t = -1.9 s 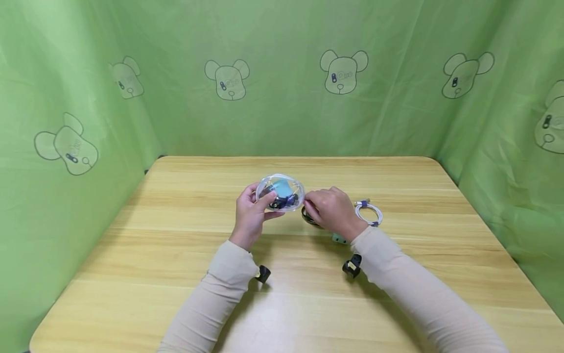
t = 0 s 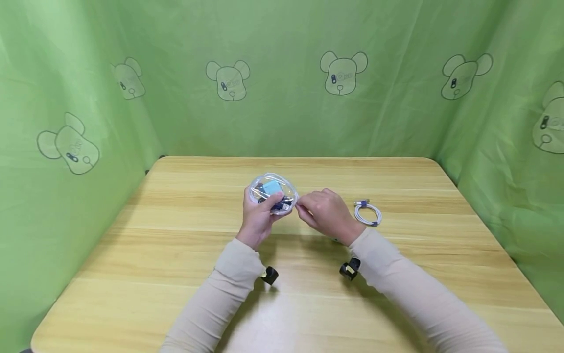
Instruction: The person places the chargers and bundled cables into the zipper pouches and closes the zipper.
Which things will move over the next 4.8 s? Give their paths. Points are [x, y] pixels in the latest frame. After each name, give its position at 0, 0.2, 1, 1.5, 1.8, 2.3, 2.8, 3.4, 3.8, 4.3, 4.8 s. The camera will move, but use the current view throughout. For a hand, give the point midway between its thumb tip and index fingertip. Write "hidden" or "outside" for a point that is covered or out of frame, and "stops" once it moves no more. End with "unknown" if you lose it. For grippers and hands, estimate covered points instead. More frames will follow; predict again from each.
clear white-rimmed zipper pouch with blue charger and cable: [273, 193] [273, 194] [274, 196] [276, 197] [279, 199] [281, 202] [283, 204] [283, 202] [284, 199] [284, 196] [283, 195]
left hand: [285, 187] [286, 187] [286, 189] [288, 190] [291, 191] [295, 194] [297, 195] [296, 193] stops
right hand: [311, 205] [313, 205] [317, 202] [317, 198] [318, 198] [317, 197] [317, 196] [319, 196] [317, 197] [313, 200] [312, 202]

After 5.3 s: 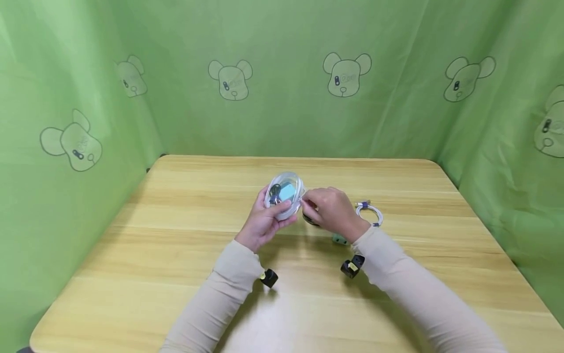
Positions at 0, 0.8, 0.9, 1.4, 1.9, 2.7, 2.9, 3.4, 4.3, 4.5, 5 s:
right hand: [316, 201] [318, 200] [318, 200] [319, 199] [321, 197] [321, 197] [322, 197] [324, 196] stops

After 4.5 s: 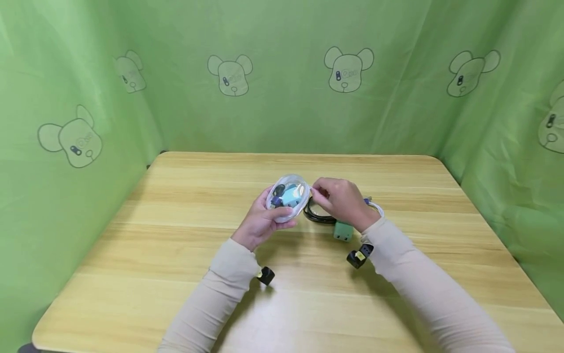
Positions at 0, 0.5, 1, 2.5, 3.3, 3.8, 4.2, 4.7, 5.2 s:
left hand: [301, 197] [303, 199] [306, 201] [288, 189] stops
right hand: [326, 191] [327, 191] [327, 191] [318, 205] [314, 207] [316, 208] [317, 207] stops

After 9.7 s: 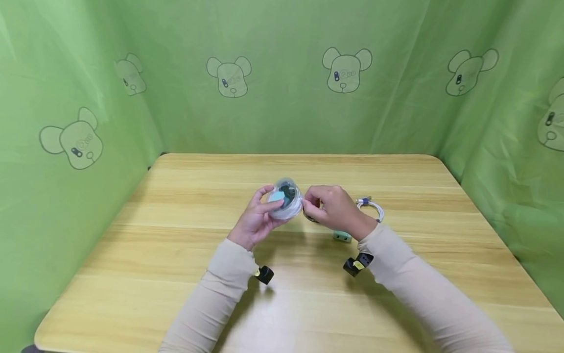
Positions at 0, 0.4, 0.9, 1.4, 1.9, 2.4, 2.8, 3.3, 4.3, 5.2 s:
clear white-rimmed zipper pouch with blue charger and cable: [285, 198] [283, 199] [280, 201] [273, 202] [270, 208] [267, 209] [265, 209] [261, 211] stops
left hand: [291, 195] [290, 193] [288, 193] [282, 195] [279, 199] [276, 201] [274, 201] [271, 199] [292, 186] [320, 203]
right hand: [318, 203] [317, 203] [322, 203] [336, 204] [353, 205] [363, 201] [371, 203] [372, 207] [380, 219] [379, 225]

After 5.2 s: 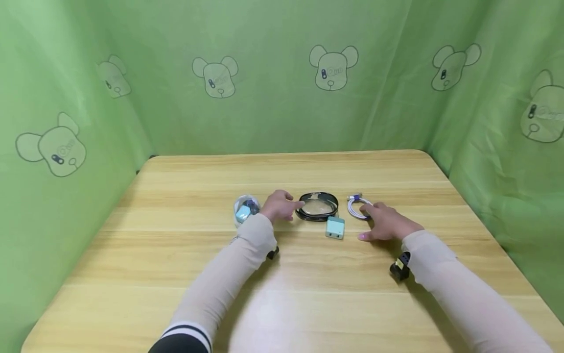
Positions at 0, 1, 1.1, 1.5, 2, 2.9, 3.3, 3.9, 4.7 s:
clear black-rimmed zipper pouch: [317, 206] [317, 206] [317, 205] [313, 203] [308, 202] [300, 204] [299, 203] [295, 209] [291, 204]
left hand: [311, 201] [315, 207] [314, 205] [313, 198] [310, 195] [298, 192] [299, 200] [300, 200] [294, 196]

